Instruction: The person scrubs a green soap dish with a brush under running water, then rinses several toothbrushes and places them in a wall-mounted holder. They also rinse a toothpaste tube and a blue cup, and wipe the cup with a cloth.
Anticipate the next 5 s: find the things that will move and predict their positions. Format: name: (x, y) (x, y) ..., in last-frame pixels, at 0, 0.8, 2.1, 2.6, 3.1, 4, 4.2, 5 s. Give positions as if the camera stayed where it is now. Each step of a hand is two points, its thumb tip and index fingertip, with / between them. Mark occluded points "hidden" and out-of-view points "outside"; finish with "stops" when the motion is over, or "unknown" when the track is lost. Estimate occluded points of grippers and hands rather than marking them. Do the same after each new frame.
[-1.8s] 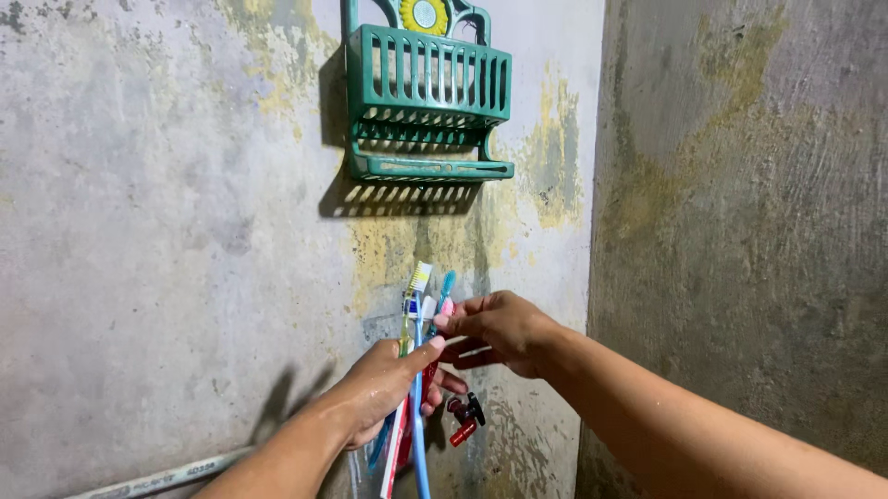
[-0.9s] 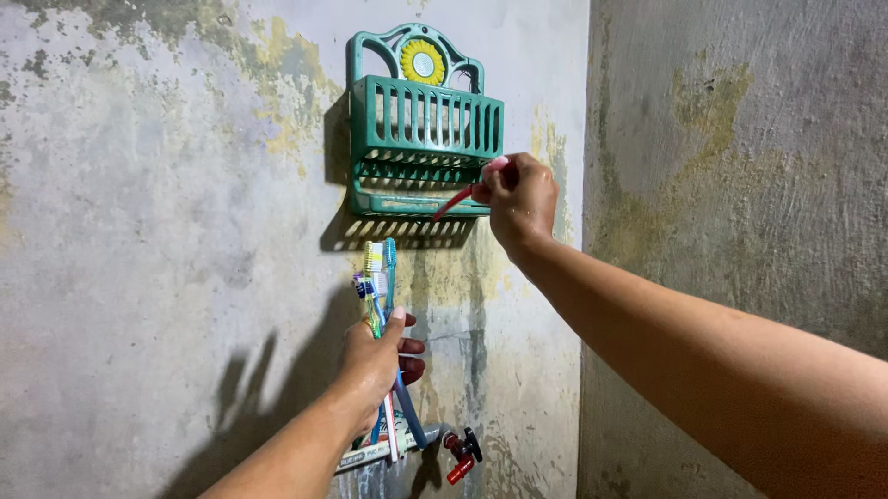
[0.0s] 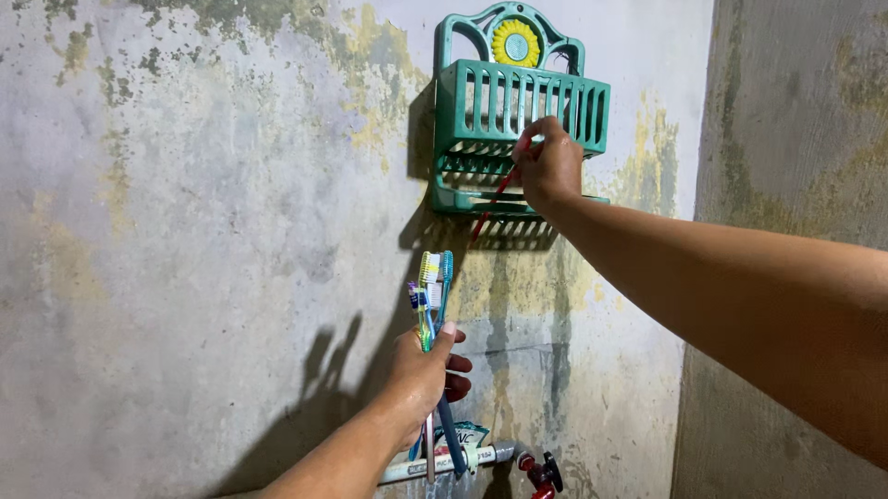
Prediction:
red toothbrush: (499, 191) (480, 255) stops
teal and pink toothbrush: (440, 316) (435, 327) (574, 178) (532, 155) (516, 169) (484, 259) (486, 270) (486, 270)
blue toothbrush: (438, 388) (441, 391) (454, 393) (451, 386) (450, 388) (451, 389) (457, 381) (555, 169)
white and red toothbrush: (429, 395) (432, 405) (444, 397) (441, 389) (441, 389) (441, 389) (446, 384) (438, 383)
left hand: (447, 327)/(459, 343) (445, 332)/(458, 352) (458, 328)/(472, 344) (455, 321)/(469, 335) (456, 321)/(471, 336) (455, 322)/(471, 336) (462, 318)/(476, 333) (438, 312)/(464, 335)
right hand: (524, 159)/(523, 144) (479, 178)/(483, 196) (614, 136)/(608, 141) (559, 112)/(556, 123) (534, 117)/(534, 127) (491, 181)/(487, 178) (510, 167)/(503, 158) (597, 116)/(601, 103)

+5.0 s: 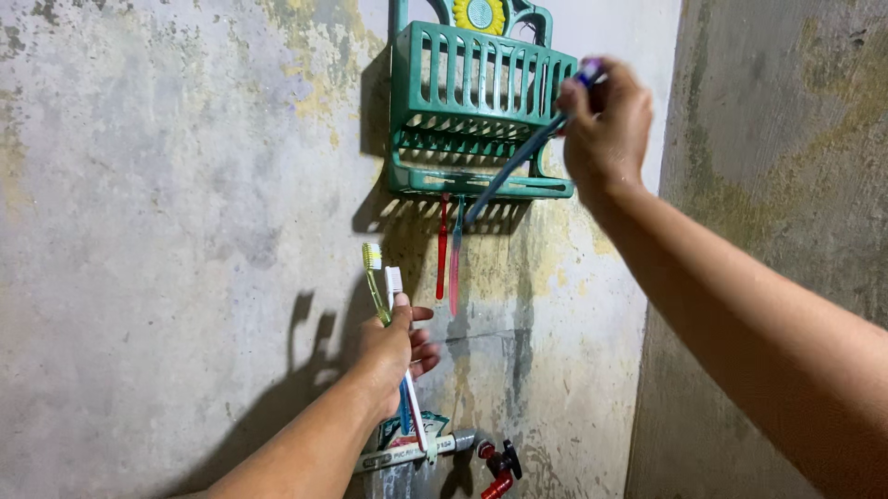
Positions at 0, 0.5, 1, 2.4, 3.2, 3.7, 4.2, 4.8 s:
blue toothbrush: (527, 148) (496, 141) (469, 203) (461, 209) (453, 205) stops
white and red toothbrush: (407, 367) (405, 365) (411, 365) (420, 373) (442, 332) (549, 104) (516, 130) (479, 196)
yellow-green and blue toothbrush: (387, 328) (389, 327) (397, 323) (402, 324) (423, 312) (404, 326) stops
left hand: (407, 296)/(433, 319) (406, 297)/(430, 323) (415, 290)/(441, 320) (421, 297)/(446, 324) (442, 325)/(461, 331) (426, 328)/(444, 330) stops
right hand: (570, 93)/(574, 79) (518, 94)/(538, 66) (476, 152)/(490, 143) (481, 148)/(479, 141) (459, 238)/(458, 250) (603, 39)/(596, 52) (518, 72)/(535, 78) (499, 112)/(515, 126)

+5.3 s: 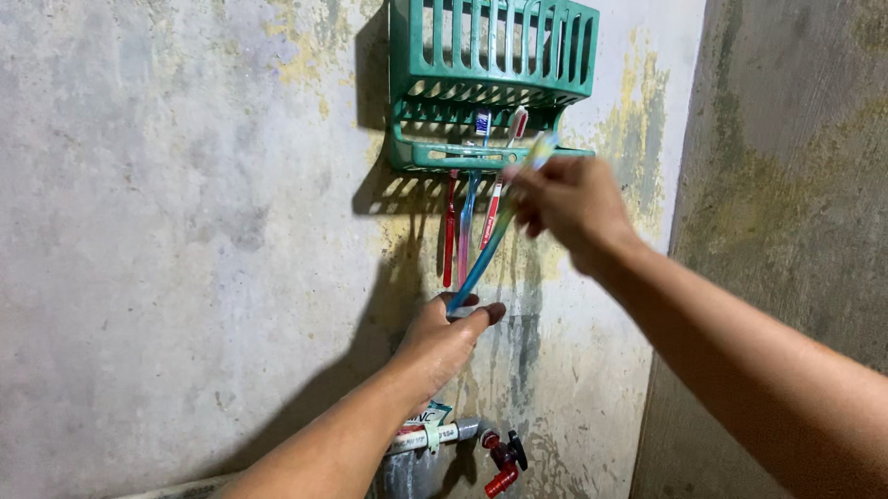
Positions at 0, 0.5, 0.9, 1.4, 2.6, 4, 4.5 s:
yellow-green and blue toothbrush: (502, 225) (562, 83) (542, 132) (527, 169) (479, 242) stops
left hand: (491, 309)/(477, 314) (489, 298)/(477, 329) (481, 298)/(470, 329) (478, 300)/(467, 334) (444, 348)/(440, 374) unknown
right hand: (524, 169)/(520, 185) (580, 32)/(584, 54) (547, 85)/(557, 108) (527, 131)/(541, 109) (544, 266)/(536, 257) outside outside

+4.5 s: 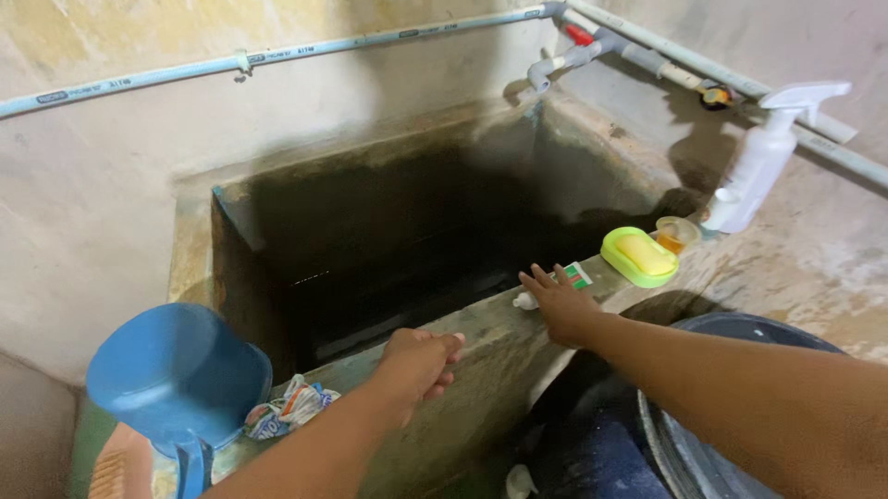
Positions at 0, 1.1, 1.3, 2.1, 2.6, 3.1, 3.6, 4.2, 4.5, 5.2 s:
white and green toothpaste tube: (556, 284) outside outside outside outside outside outside outside outside outside
left hand: (460, 338)/(458, 357) outside outside outside outside outside outside outside outside outside
right hand: (562, 325)/(525, 277) outside outside outside outside outside outside outside outside outside

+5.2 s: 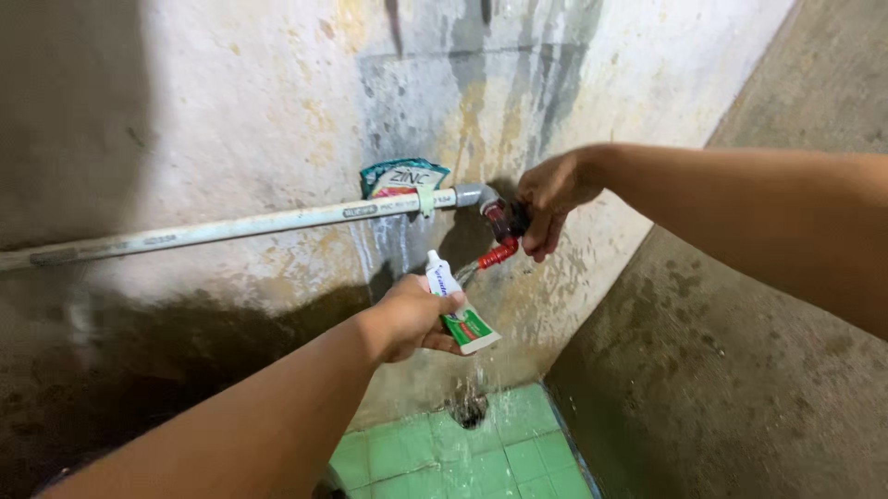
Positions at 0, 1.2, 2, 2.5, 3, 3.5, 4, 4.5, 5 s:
white and green toothpaste tube: (457, 305) outside outside hidden hidden hidden hidden hidden hidden
left hand: (458, 298)/(460, 301) (603, 133)/(580, 120) (520, 176)/(511, 176) (459, 241)/(455, 237) (258, 443)/(265, 420) outside unknown
right hand: (522, 243)/(519, 244) outside outside outside (289, 420)/(321, 425) outside outside outside outside

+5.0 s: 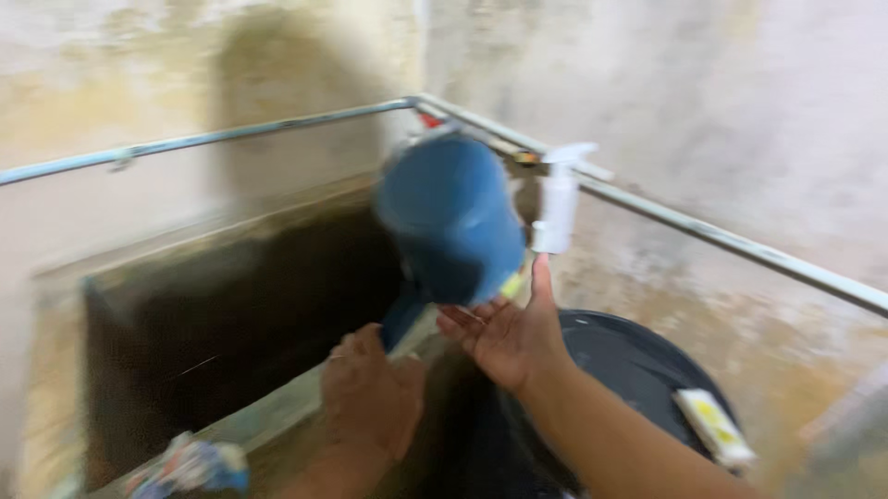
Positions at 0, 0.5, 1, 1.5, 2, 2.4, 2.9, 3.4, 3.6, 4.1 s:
blue plastic cup with handle: (451, 222) (876, 351) outside outside (871, 467) (834, 471) (845, 443) (862, 430) outside outside
left hand: (406, 356)/(367, 333) (769, 353)/(793, 394) (835, 420)/(822, 432) (849, 417)/(848, 432) (821, 402)/(839, 421) (810, 430)/(781, 439) (778, 449)/(781, 451) (769, 437)/(775, 420) (799, 444)/(815, 435) (840, 471)/(840, 451)
right hand: (543, 261)/(473, 284) (832, 404)/(802, 397) outside outside outside outside (858, 389)/(857, 402) outside outside outside

